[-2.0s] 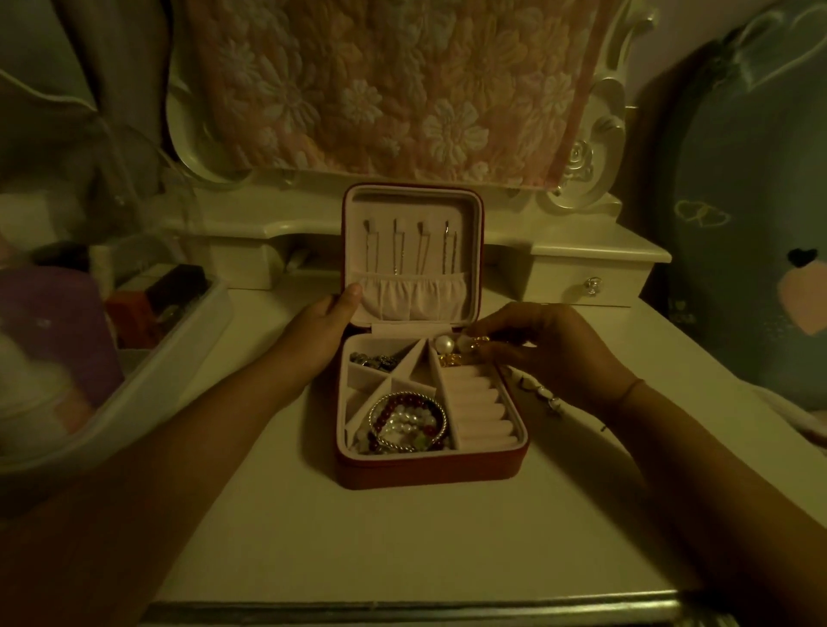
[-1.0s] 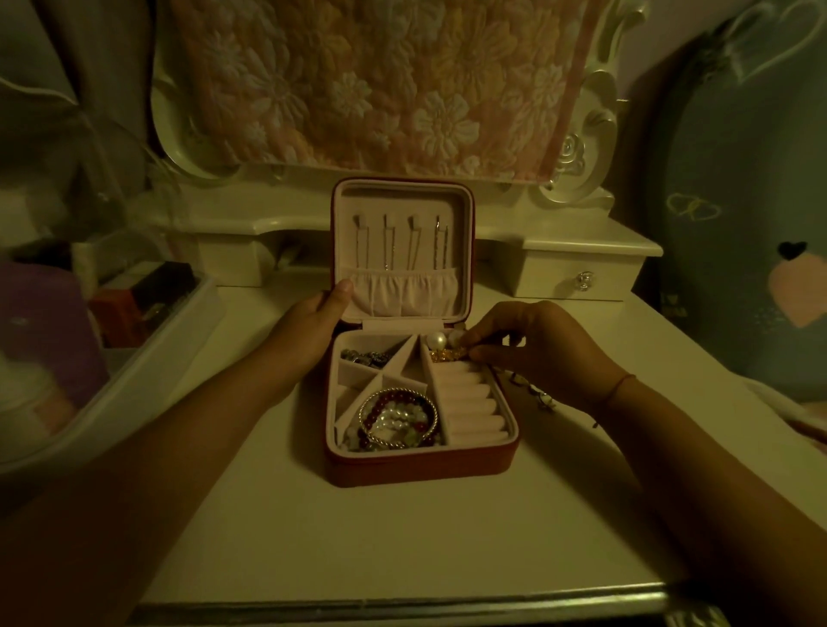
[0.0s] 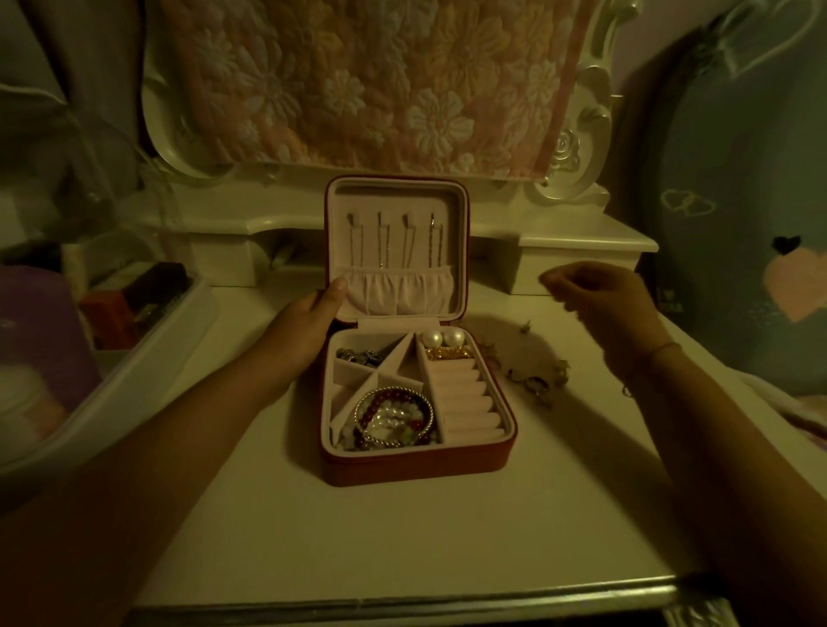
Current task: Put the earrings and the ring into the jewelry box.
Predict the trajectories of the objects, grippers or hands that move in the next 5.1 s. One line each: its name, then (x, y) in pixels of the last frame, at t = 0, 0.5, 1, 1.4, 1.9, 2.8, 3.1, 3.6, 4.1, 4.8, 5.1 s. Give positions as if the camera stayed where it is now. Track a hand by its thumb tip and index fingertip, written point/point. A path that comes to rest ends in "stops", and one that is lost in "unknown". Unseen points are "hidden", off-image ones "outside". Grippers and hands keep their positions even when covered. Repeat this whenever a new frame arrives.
small pearl stud earring: (525, 328) (525, 324) (513, 311) (455, 353) (428, 358) (436, 352) (433, 356) (433, 363) (437, 370) stops
right hand: (550, 271)/(541, 271) (527, 322)/(516, 308) (517, 305)/(510, 303) (457, 347)/(456, 349) (448, 356)/(425, 352) (444, 351)/(436, 341) (432, 354)/(430, 344) (434, 364)/(440, 358) (466, 337)/(458, 332) (447, 359)/(455, 354) (578, 307)/(575, 305)

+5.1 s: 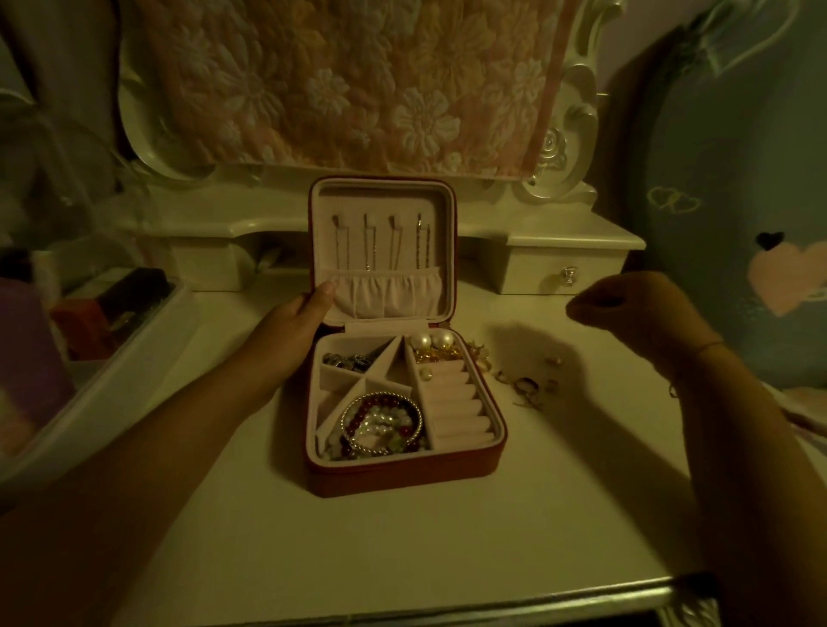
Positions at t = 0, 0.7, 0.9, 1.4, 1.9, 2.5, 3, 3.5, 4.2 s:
small pearl stud earring: (552, 385) (552, 385) (545, 385) (481, 350) (452, 376) (439, 377) (440, 368) hidden hidden
right hand: (567, 306)/(563, 305) (546, 377)/(542, 371) (540, 383)/(536, 377) (502, 352)/(479, 343) (459, 372)/(441, 371) (441, 363)/(430, 355) (436, 366)/(433, 350) (430, 373)/(454, 362) (437, 368)/(437, 357)

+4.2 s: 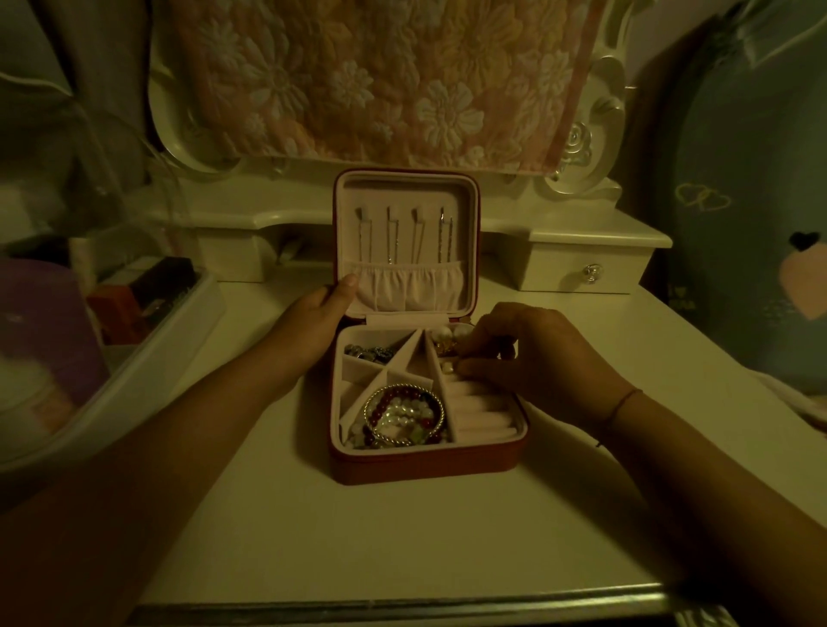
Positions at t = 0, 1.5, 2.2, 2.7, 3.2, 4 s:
gold-rimmed pearl earring: hidden (466, 363) (456, 376) stops
right hand: (458, 362)/(459, 351) (486, 363)/(477, 355) (464, 368)/(452, 362) (465, 376)/(466, 370) (470, 369)/(460, 366) (523, 354)/(518, 344)

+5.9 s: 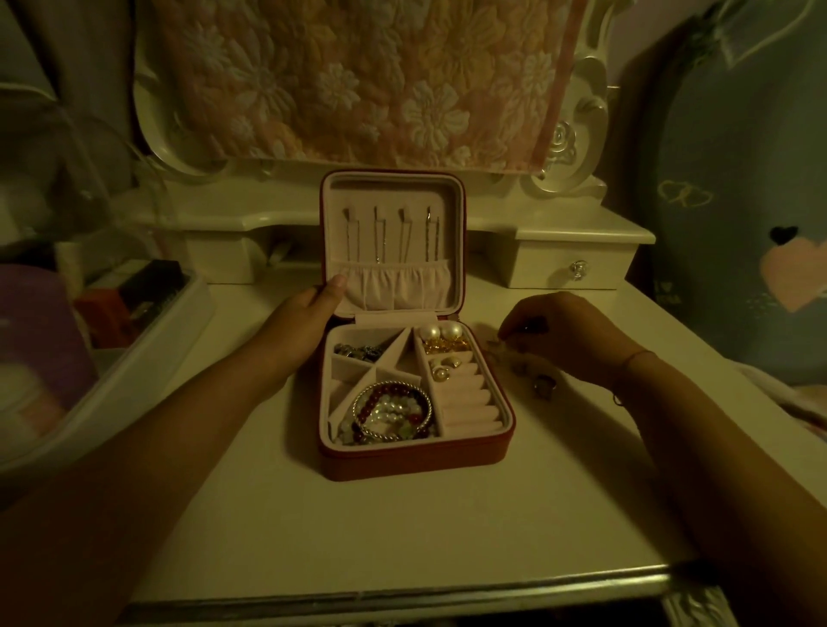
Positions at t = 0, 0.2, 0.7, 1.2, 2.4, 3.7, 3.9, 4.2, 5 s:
gold-rimmed pearl earring: (503, 341) (506, 335) (462, 380) (451, 380) (452, 371) stops
round black earring: (521, 368) (521, 368) (521, 368) (521, 368) (521, 368) (512, 366) (508, 361) (487, 340) (433, 370)
right hand: (510, 333)/(496, 330) (511, 327)/(500, 319) (476, 364)/(462, 357) (463, 380)/(461, 362) (531, 305)/(529, 308) (509, 358)/(503, 356) (507, 356)/(506, 352) (493, 339)/(485, 321) (448, 379)/(439, 367)

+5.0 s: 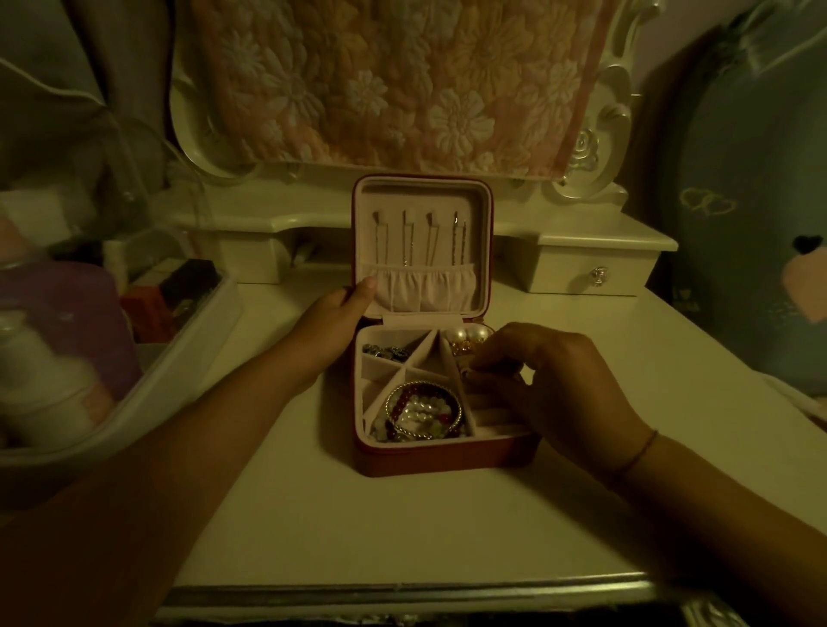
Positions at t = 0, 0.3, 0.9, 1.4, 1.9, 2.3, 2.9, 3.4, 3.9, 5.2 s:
round black earring: (469, 371) (471, 384) stops
round black earring: hidden hidden hidden hidden hidden (500, 357) (502, 334) (482, 375) (475, 383) (480, 384)
left hand: (373, 272)/(389, 292) (371, 272)/(388, 293) (372, 273)/(390, 292) (365, 279)/(380, 292) (366, 282)/(382, 294) (350, 278)/(367, 294) stops
right hand: (477, 380)/(469, 369) (481, 395)/(474, 382) (503, 365)/(477, 364) (542, 323)/(527, 319) (528, 335)/(516, 332) (506, 353)/(497, 335) (503, 335)/(499, 328) (482, 387)/(486, 379) (483, 386)/(465, 380) (521, 351)/(512, 349)

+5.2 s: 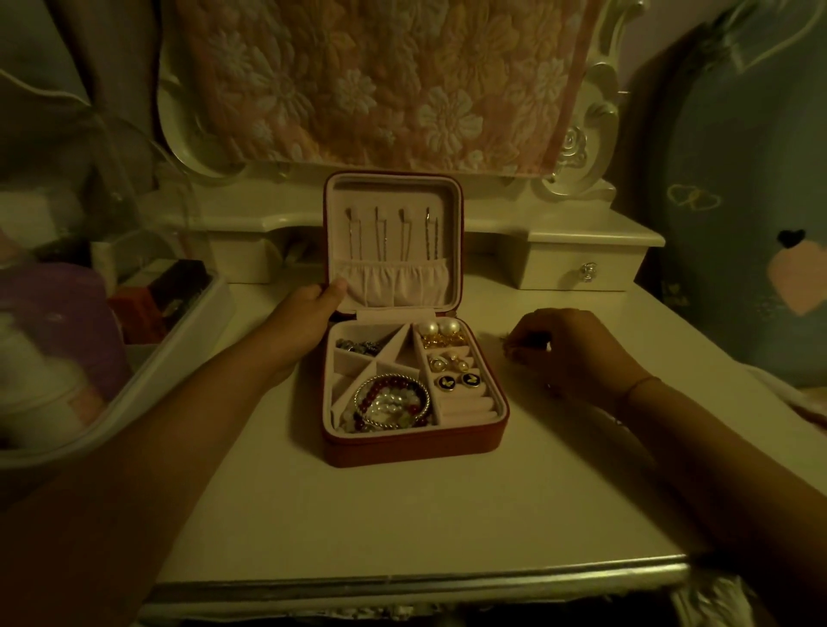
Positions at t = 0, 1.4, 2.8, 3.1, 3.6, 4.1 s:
small gold earring: (508, 350) (468, 400) (447, 411) stops
right hand: (510, 346)/(502, 345) (469, 403)/(436, 381) (462, 434)/(441, 403) (507, 331)/(489, 332) (511, 337)/(500, 333) (501, 336)/(496, 336)

